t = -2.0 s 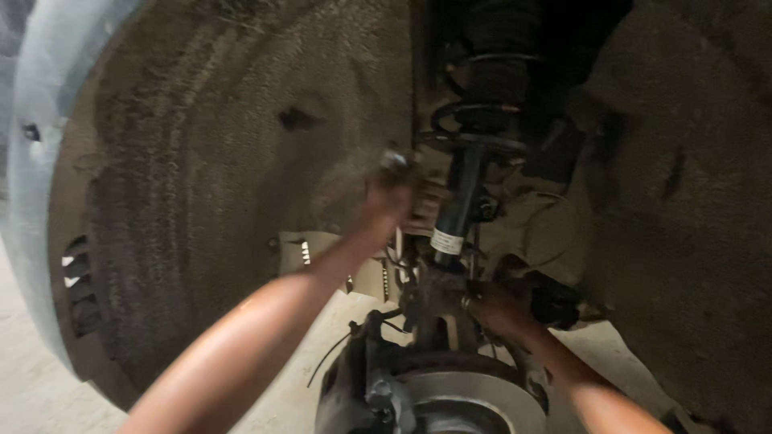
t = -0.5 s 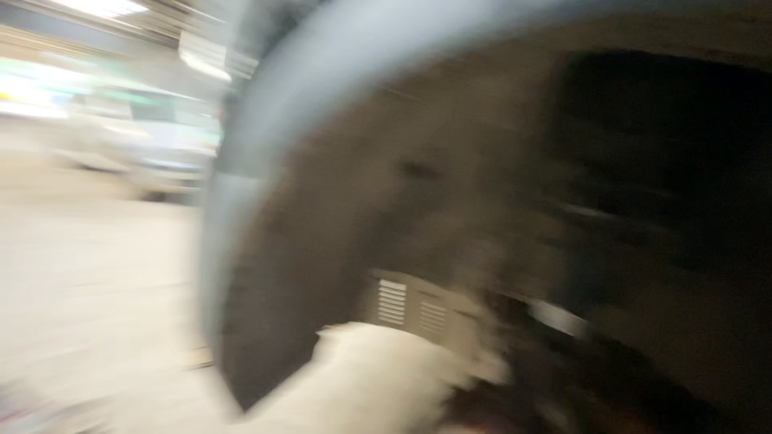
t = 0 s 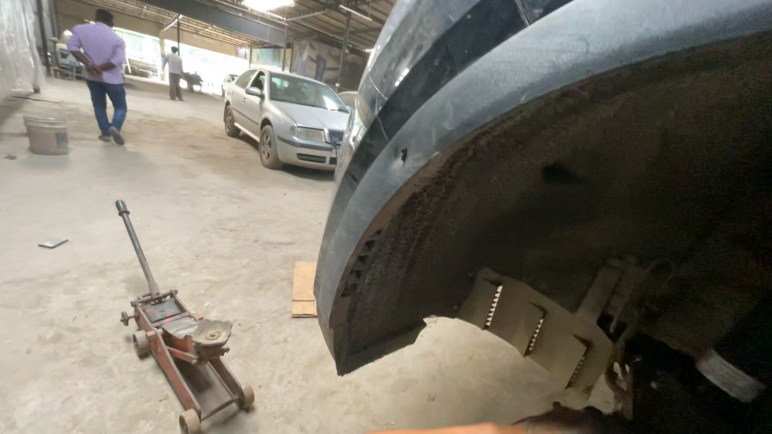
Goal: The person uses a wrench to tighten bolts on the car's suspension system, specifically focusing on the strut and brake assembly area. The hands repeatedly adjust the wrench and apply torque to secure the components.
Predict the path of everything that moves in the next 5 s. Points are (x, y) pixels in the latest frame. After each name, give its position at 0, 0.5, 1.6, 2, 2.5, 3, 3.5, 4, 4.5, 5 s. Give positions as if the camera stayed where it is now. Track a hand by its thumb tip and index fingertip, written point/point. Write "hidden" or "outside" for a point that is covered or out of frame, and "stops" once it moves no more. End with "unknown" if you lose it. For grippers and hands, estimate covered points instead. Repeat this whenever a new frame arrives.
long silver offset ring wrench: hidden (612, 432) (627, 322) (673, 321) (640, 404) (628, 426) (659, 373) (662, 291) (652, 285) (658, 280)
left hand: outside/(597, 429) (616, 432)/(610, 428) (670, 300)/(645, 298) (706, 322)/(682, 308) (660, 427)/(633, 407) outside/(630, 414) (642, 383)/(639, 363) (690, 303)/(659, 289) (668, 288)/(645, 283) (681, 283)/(660, 281)

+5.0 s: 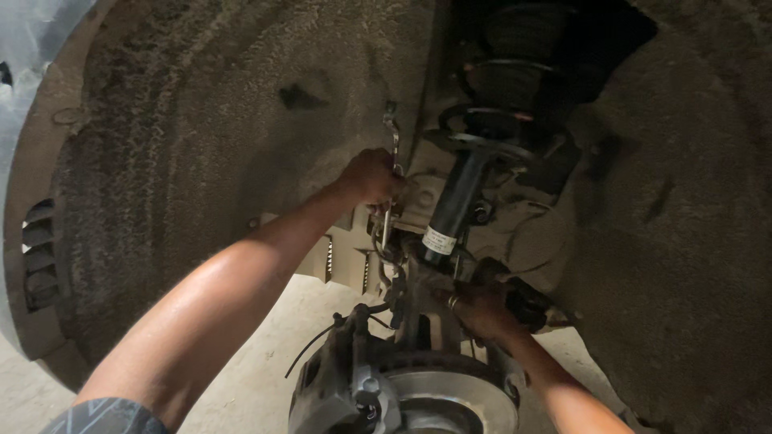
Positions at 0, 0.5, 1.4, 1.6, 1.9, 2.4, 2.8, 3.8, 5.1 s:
long silver offset ring wrench: (391, 183) (413, 207) (414, 299) (421, 299) (420, 299) (390, 312) (334, 295) (297, 275) (384, 302)
left hand: (404, 181)/(392, 184) (437, 207)/(425, 194) (429, 324)/(422, 300) (433, 324)/(425, 287) (430, 308)/(429, 278) (410, 308)/(410, 289) (372, 277)/(367, 269) (339, 264)/(335, 255) (392, 302)/(397, 284)
right hand: (448, 297)/(452, 300) (446, 289)/(442, 281) (444, 308)/(450, 294) (447, 308)/(454, 291) (441, 305)/(446, 288) (446, 311)/(434, 293) (436, 317)/(439, 297) (437, 301)/(426, 295) (428, 302)/(438, 308)

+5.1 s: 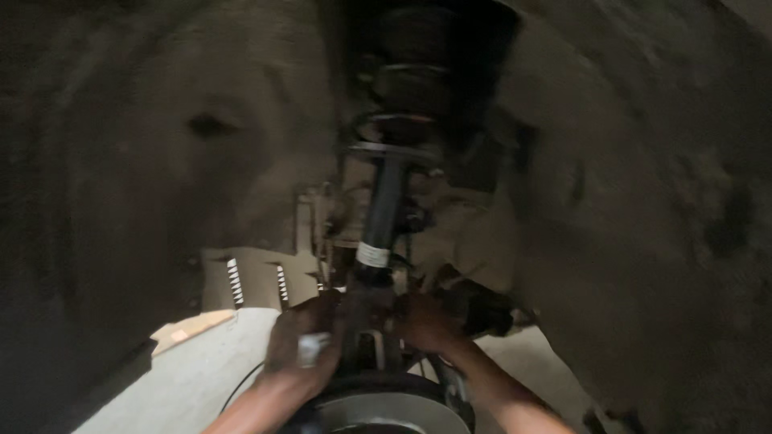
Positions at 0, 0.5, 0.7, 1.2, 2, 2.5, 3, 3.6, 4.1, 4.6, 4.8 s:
long silver offset ring wrench: (321, 325) (319, 292) (327, 263) (311, 334) (314, 211) (334, 203) (327, 196) (350, 211) (318, 332) stops
left hand: (330, 325)/(334, 305) (338, 305)/(323, 275) (351, 268)/(352, 242) (358, 392)/(350, 361) (340, 186)/(344, 192) (354, 177)/(350, 187) (343, 157)/(341, 165) (370, 166)/(370, 180) (362, 369)/(335, 360) (322, 356)/(326, 307) (298, 328)/(314, 300)
right hand: (383, 319)/(397, 324) (402, 307)/(420, 290) (406, 312)/(417, 293) (408, 318)/(420, 302) (398, 317)/(412, 304) (399, 315)/(409, 311) (399, 317)/(403, 319) (402, 318)/(408, 313) (400, 319)/(411, 321) (407, 316)/(418, 318) (409, 316)/(416, 312)

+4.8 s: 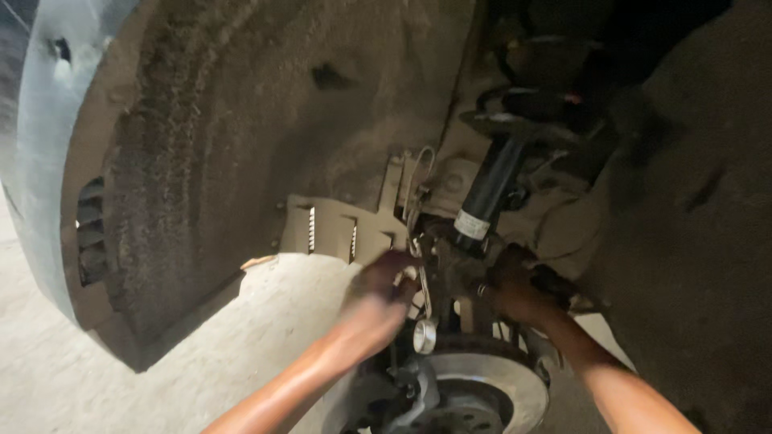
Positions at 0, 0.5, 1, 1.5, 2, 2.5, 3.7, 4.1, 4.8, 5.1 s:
long silver offset ring wrench: (425, 293) (417, 299) (380, 225) (418, 174) (431, 173) (452, 172) (437, 286) (411, 185) (428, 166) (436, 170)
left hand: (409, 286)/(422, 262) (410, 315)/(428, 275) (398, 226)/(394, 225) (427, 185)/(425, 170) (443, 191)/(425, 189) (451, 189)/(446, 176) (435, 299)/(437, 278) (428, 194)/(410, 199) (450, 176)/(431, 166) (452, 182)/(438, 175)
right hand: (480, 287)/(486, 285) (472, 293)/(475, 297) (462, 290)/(464, 285) (476, 293)/(477, 289) (482, 286)/(487, 287) (481, 287)/(485, 293) (476, 289)/(486, 287) (473, 287)/(478, 289) (472, 287)/(473, 289) (470, 292)/(478, 302)

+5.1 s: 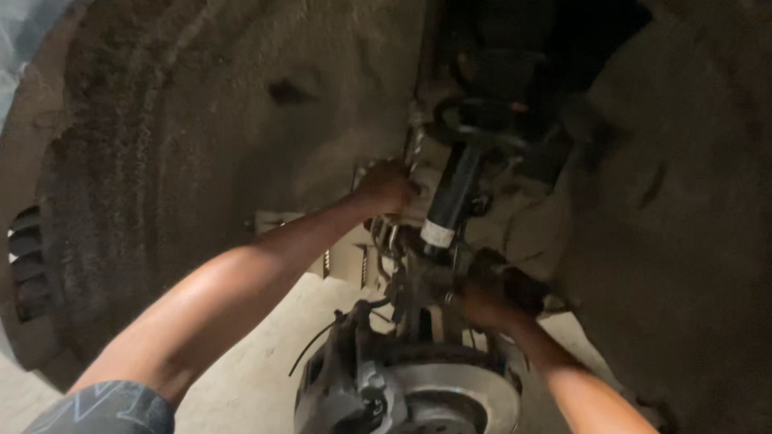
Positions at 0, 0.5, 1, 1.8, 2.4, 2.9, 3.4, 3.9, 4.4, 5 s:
long silver offset ring wrench: (404, 178) (388, 308) (404, 223) (392, 172) (398, 209) (410, 250) (393, 275) (376, 299) (384, 296) (384, 292)
left hand: (420, 190)/(407, 184) (392, 319)/(392, 294) (404, 243)/(409, 224) (405, 178)/(391, 181) (422, 203)/(406, 200) (417, 264)/(405, 260) unknown
right hand: (445, 299)/(454, 308) (449, 305)/(457, 315) (448, 299)/(455, 306) (447, 294)/(449, 296) (438, 294)/(437, 295) (441, 298)/(447, 300) (421, 305)/(427, 301) (419, 295)/(424, 291) (425, 296)/(434, 298) (428, 301)/(437, 302)

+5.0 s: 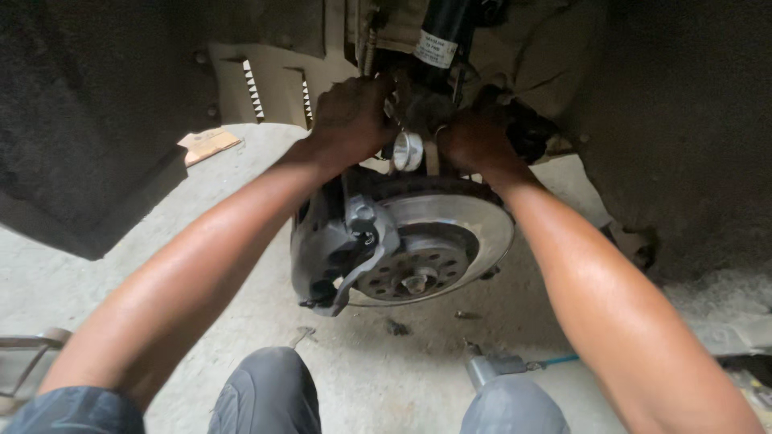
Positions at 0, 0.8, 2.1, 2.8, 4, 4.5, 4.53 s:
long silver offset ring wrench: (394, 123) (397, 120) (379, 87) outside outside outside outside
left hand: (402, 116)/(398, 81) (385, 121)/(401, 82) (388, 94)/(379, 79) (372, 27)/(364, 17) (378, 6)/(366, 11) (418, 11)/outside (419, 11)/outside

